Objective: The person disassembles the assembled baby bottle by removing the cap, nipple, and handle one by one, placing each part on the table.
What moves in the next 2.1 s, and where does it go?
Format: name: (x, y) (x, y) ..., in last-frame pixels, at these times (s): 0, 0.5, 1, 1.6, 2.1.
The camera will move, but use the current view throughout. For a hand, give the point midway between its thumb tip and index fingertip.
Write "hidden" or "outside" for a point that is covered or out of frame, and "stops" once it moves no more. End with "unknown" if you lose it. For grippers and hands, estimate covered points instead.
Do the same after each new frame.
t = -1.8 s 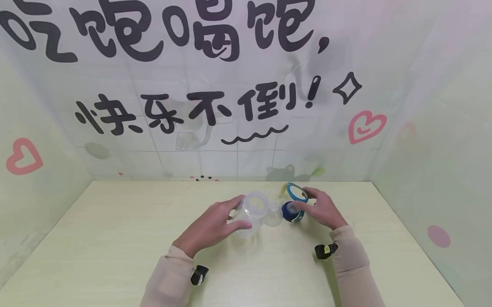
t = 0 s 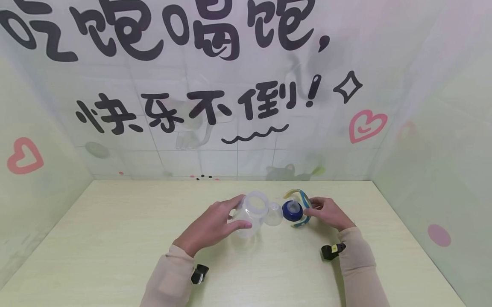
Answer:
clear baby bottle body: (251, 213) (250, 213) (248, 211) (244, 200) (245, 201)
left hand: (244, 210) (243, 209) (241, 207) (237, 197) (237, 197)
right hand: (298, 207) (299, 206) (297, 184) (247, 189) (242, 193)

